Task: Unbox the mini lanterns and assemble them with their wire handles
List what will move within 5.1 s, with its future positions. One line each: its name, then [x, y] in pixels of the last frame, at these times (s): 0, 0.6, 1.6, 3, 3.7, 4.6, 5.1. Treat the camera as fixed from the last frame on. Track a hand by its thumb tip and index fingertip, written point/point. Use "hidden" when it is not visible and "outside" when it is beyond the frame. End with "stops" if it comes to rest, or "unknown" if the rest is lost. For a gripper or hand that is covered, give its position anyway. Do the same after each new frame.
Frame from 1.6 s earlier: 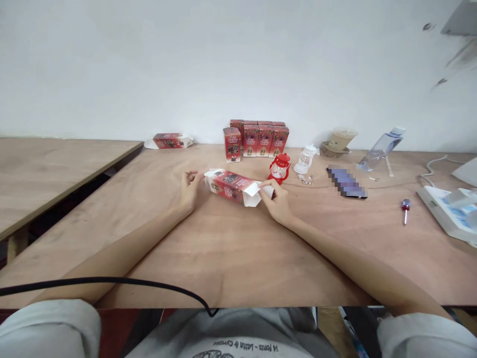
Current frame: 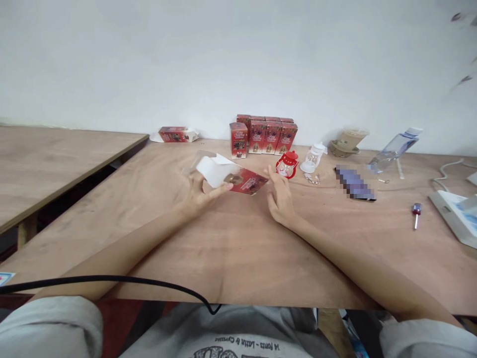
right hand: [270, 191]/[266, 169] [259, 211]/[250, 210] [263, 198]/[253, 195] [252, 202]/[248, 205] [251, 203]/[247, 207] [253, 211]/[246, 210] [249, 199]/[248, 202]

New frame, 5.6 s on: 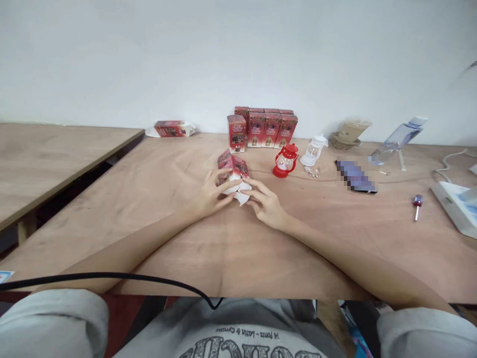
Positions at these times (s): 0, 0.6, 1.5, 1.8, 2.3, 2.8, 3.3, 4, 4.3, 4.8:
red lantern carton with white flaps: [236, 174] [231, 177] [231, 181] [234, 184] [248, 177] [244, 179] [243, 179] [242, 182] [243, 186] [243, 181]
red mini lantern: [285, 161] [285, 161] [285, 161] [285, 161] [285, 161] [285, 161] [287, 152] [239, 137] [229, 142] [246, 147]
left hand: [233, 194]/[240, 182] [234, 198]/[241, 184] [235, 204]/[240, 187] [235, 207]/[240, 192] [242, 213]/[238, 184] [242, 201]/[236, 167] [240, 202]/[227, 158] [240, 202]/[234, 171] [242, 202]/[238, 181] [241, 203]/[233, 172]
right hand: [249, 200]/[238, 195] [246, 196]/[248, 194] [245, 197]/[252, 194] [243, 200]/[254, 179] [244, 203]/[266, 162] [273, 170]/[296, 151] [279, 151]/[294, 136] [227, 158]/[235, 123] [218, 150]/[229, 124] [236, 157]/[251, 119]

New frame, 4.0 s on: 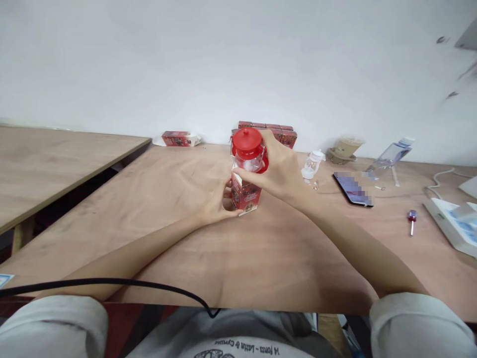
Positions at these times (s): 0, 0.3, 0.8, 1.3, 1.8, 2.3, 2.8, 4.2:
red lantern carton with white flaps: [246, 192] [246, 195] [247, 190] [246, 190] [246, 189] [249, 193] [248, 198] [265, 176]
red mini lantern: [248, 152] [239, 155] [253, 160] [248, 165] [249, 173] [250, 183] hidden hidden
left hand: [243, 211]/[239, 181] [245, 211]/[242, 190] [244, 212]/[237, 182] [244, 211]/[237, 183] [243, 211]/[237, 175] [240, 215]/[237, 176] [240, 218]/[238, 180] [239, 206]/[238, 186]
right hand: [235, 169]/[243, 139] [227, 162]/[238, 139] [243, 168]/[257, 135] [242, 177]/[244, 150] [246, 178]/[247, 170] [271, 146]/[265, 140] [241, 167]/[236, 158] [268, 178]/[261, 157]

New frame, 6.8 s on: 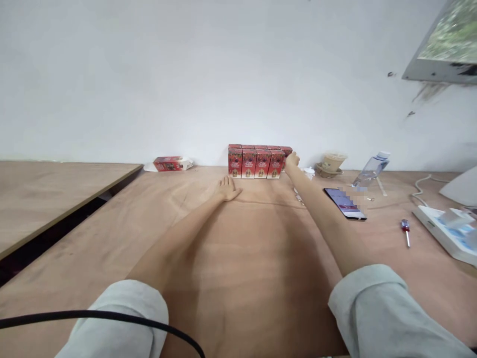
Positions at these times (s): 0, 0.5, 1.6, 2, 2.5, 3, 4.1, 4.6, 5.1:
white mini lantern: hidden [307, 182] [260, 193] [249, 202] [238, 197] [243, 201] [241, 200] [241, 199] hidden
thin wire handle: hidden [306, 202] [260, 224] [253, 230] stops
left hand: [243, 189]/[232, 179] [256, 222]/[255, 205] [256, 214]/[252, 190] [256, 216]/[257, 198] [243, 199]/[240, 188] [244, 203]/[245, 190] [244, 203]/[241, 193] [244, 202]/[240, 189] unknown

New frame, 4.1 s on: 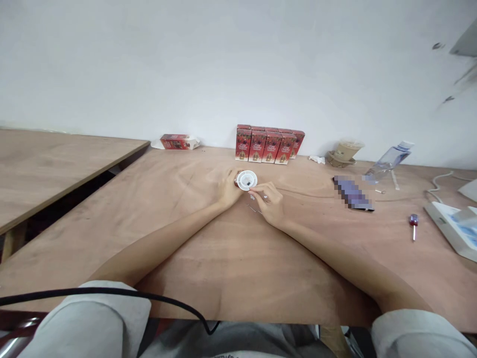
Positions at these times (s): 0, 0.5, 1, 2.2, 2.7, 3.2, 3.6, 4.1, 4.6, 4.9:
white mini lantern: [246, 180] [245, 179] hidden hidden hidden [239, 173] [237, 167] stops
silver button battery: hidden hidden hidden hidden hidden hidden [243, 189] [238, 171] [238, 172] hidden
right hand: [252, 191]/[249, 193] [249, 183]/[247, 187] [258, 182]/[255, 177] [240, 175]/[240, 178] [240, 176]/[238, 177] [252, 170]/[251, 171] [246, 180]/[248, 182] [239, 171]/[238, 173] [236, 172]/[235, 174] [237, 191]/[235, 193]

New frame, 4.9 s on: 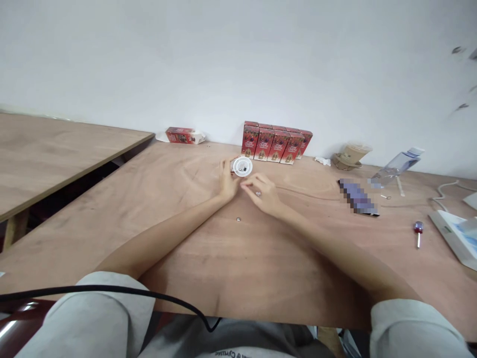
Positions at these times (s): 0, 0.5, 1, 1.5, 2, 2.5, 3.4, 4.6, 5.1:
small white battery cover: [258, 193] [258, 193] [258, 193] [258, 193] [258, 193] [258, 193] [258, 193] [259, 195] [260, 173]
silver button battery: [238, 219] [237, 218] [247, 169] [242, 168] hidden hidden hidden hidden hidden
silver button battery: hidden hidden hidden hidden [265, 199] [268, 196] [243, 168] hidden hidden
right hand: [244, 189]/[241, 190] [238, 218]/[235, 219] [250, 172]/[245, 173] [242, 169]/[241, 171] [269, 201]/[264, 204] [268, 203]/[271, 206] [243, 168]/[243, 172] [258, 199]/[257, 198] [256, 172]/[253, 174]

